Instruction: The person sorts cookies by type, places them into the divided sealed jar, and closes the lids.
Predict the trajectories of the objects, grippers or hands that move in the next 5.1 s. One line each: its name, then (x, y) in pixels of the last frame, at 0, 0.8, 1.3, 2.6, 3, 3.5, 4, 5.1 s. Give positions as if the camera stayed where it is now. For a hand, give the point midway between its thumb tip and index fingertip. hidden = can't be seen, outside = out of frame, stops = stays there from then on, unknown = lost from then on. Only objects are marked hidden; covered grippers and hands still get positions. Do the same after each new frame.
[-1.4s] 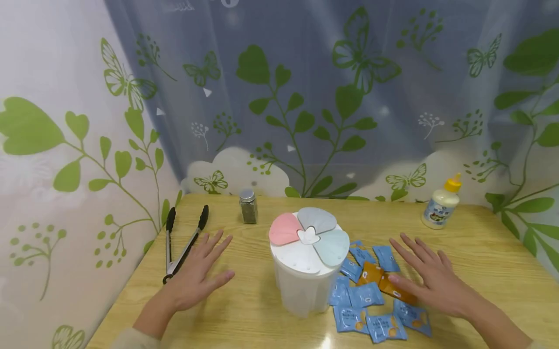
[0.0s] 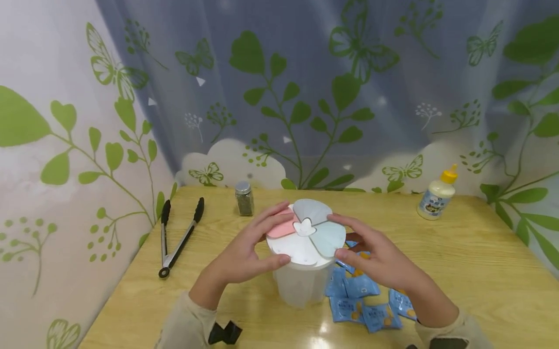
white flip lid of the divided jar: (296, 250) (296, 248) (298, 240) (297, 223) stops
left hand: (291, 233) (293, 232) (289, 230) (280, 224) stops
right hand: (330, 231) (317, 235) (318, 231) (355, 231) (366, 233) (373, 237) (375, 240) (378, 225)

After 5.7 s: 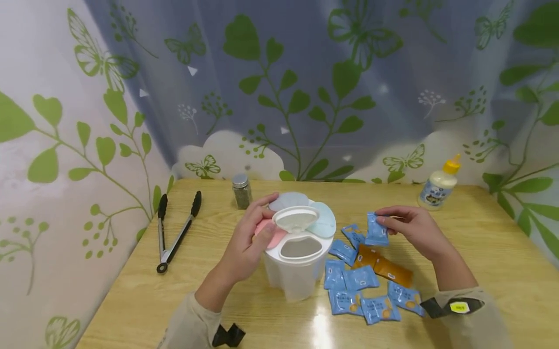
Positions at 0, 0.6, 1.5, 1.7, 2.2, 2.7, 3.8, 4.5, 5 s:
blue cookie packet: (376, 231) (368, 233) (328, 225) (318, 229) (305, 237) hidden hidden hidden hidden
right hand: (373, 215) (368, 218) (335, 213) (327, 219) (316, 229) (319, 226) (357, 205) (352, 221) (347, 229)

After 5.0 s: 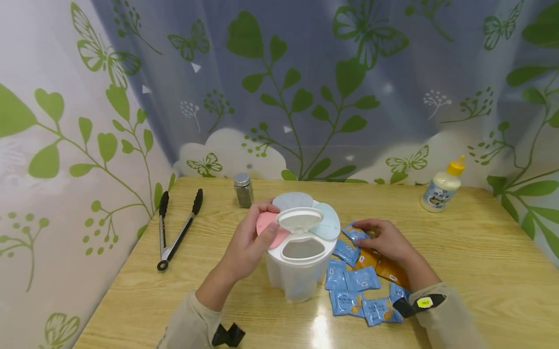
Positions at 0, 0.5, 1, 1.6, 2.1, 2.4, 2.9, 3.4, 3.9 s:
blue cookie packet: (355, 234) (359, 232) (362, 224) (362, 217) (361, 220) (352, 227) (320, 227) (306, 239) hidden
right hand: (350, 230) (352, 225) (356, 215) (356, 210) (358, 213) (352, 219) (324, 225) (315, 238) (327, 234)

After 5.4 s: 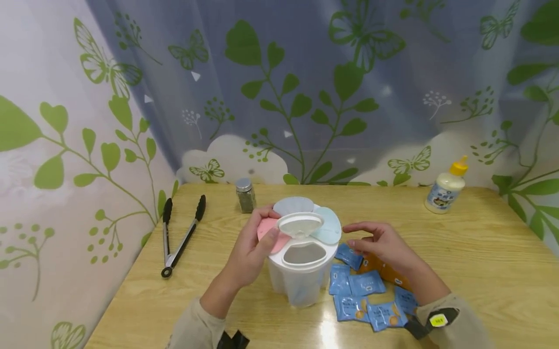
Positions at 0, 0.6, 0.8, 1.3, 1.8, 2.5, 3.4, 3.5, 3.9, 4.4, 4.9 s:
blue cookie packet: (348, 256) (346, 255) (346, 255) (346, 255) (348, 256) (342, 261) (348, 254) (349, 250) (350, 243) (355, 236) (359, 230)
right hand: (343, 233) (339, 246) (338, 247) (339, 246) (341, 243) (338, 246) (335, 250) (337, 247) (340, 236) (353, 225) (359, 218)

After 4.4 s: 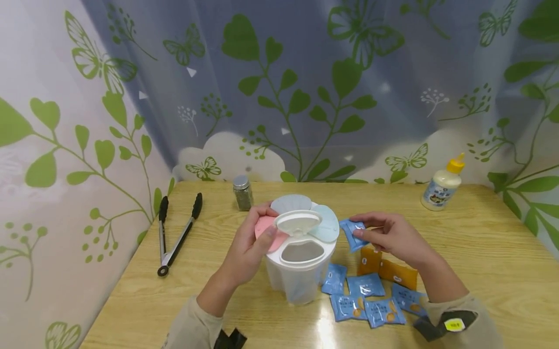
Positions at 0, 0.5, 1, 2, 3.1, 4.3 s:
blue cookie packet: (354, 235) (361, 228) (345, 229) (308, 238) hidden hidden
right hand: (351, 223) (357, 216) (345, 217) (314, 230) (352, 232) (331, 270)

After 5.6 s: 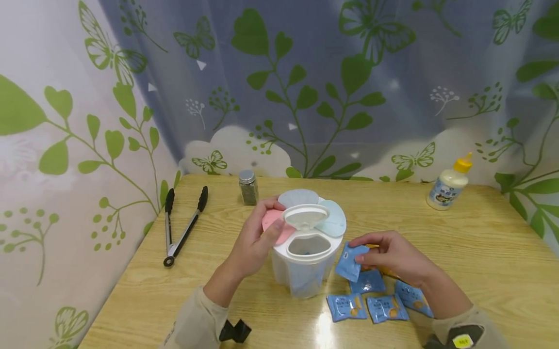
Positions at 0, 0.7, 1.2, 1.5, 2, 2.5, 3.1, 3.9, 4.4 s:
blue cookie packet: (351, 263) (359, 267) (362, 255) (342, 238) (318, 223) (314, 238) hidden hidden hidden
right hand: (350, 249) (362, 248) (366, 240) (349, 226) (325, 216) (325, 223) (340, 226) (348, 257) (339, 288)

